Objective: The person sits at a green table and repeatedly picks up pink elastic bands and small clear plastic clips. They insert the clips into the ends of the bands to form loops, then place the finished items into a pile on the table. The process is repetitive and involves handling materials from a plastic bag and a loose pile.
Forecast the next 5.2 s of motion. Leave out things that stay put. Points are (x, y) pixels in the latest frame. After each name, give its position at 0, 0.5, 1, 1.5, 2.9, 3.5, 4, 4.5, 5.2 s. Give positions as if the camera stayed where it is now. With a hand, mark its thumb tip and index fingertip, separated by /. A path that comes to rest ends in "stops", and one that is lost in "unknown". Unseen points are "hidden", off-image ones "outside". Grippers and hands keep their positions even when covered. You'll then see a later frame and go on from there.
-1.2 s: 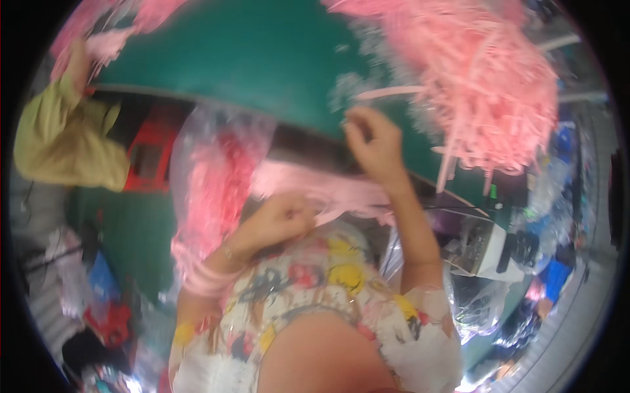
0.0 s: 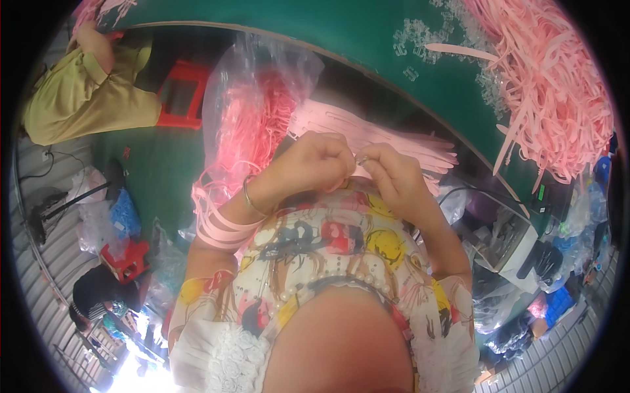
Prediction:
pink elastic band: (352, 171) (353, 175) (364, 173) (367, 159) (361, 173) (325, 164) (380, 93) (377, 143) (387, 117)
small clear plastic clip: (359, 159) (359, 165) (364, 166) (368, 152) (361, 171) (338, 145) hidden hidden hidden
left hand: (339, 171)/(343, 178) (344, 172)/(346, 179) (351, 173)/(364, 159) (357, 162)/(362, 148) (351, 179)/(351, 178) (331, 140)/(336, 150) (345, 187)/(354, 179) (286, 100)/(295, 87) (355, 115)/(366, 134)
right hand: (369, 165)/(364, 155) (370, 173)/(365, 167) (375, 167)/(370, 172) (372, 157)/(370, 153) (365, 164)/(365, 173) (345, 150)/(347, 143) (417, 140)/(411, 120) (536, 210)/(524, 202) (402, 181)/(427, 132)

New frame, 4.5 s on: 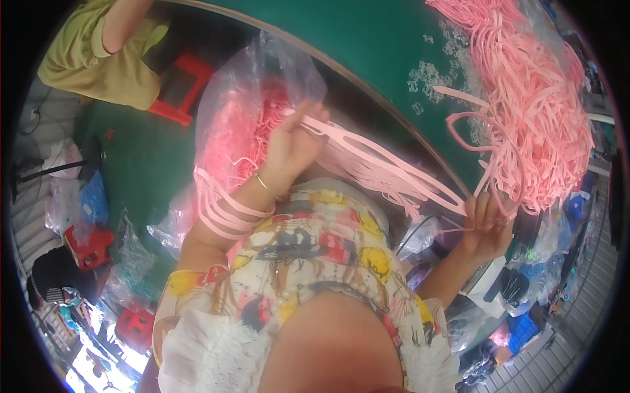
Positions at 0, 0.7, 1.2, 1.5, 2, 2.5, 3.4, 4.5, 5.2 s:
pink elastic band: (382, 162) (397, 141) (396, 173) (386, 173) (388, 166) (396, 161) (394, 197) (392, 185) (398, 197)
left hand: (298, 110)/(307, 100) (370, 134)/(375, 152) (386, 155)/(395, 158) (385, 161)/(396, 155) (387, 148)/(386, 145) (379, 128)/(383, 144) (381, 191)/(367, 185) (408, 126)/(415, 116) (410, 184)/(416, 179)
right hand: (512, 226)/(501, 220) (395, 200)/(421, 159) (394, 192)/(412, 153) (387, 192)/(401, 152) (374, 183)/(404, 139) (404, 192)/(409, 162) (402, 210)/(404, 210) (406, 201)/(408, 202) (410, 203)/(413, 204)

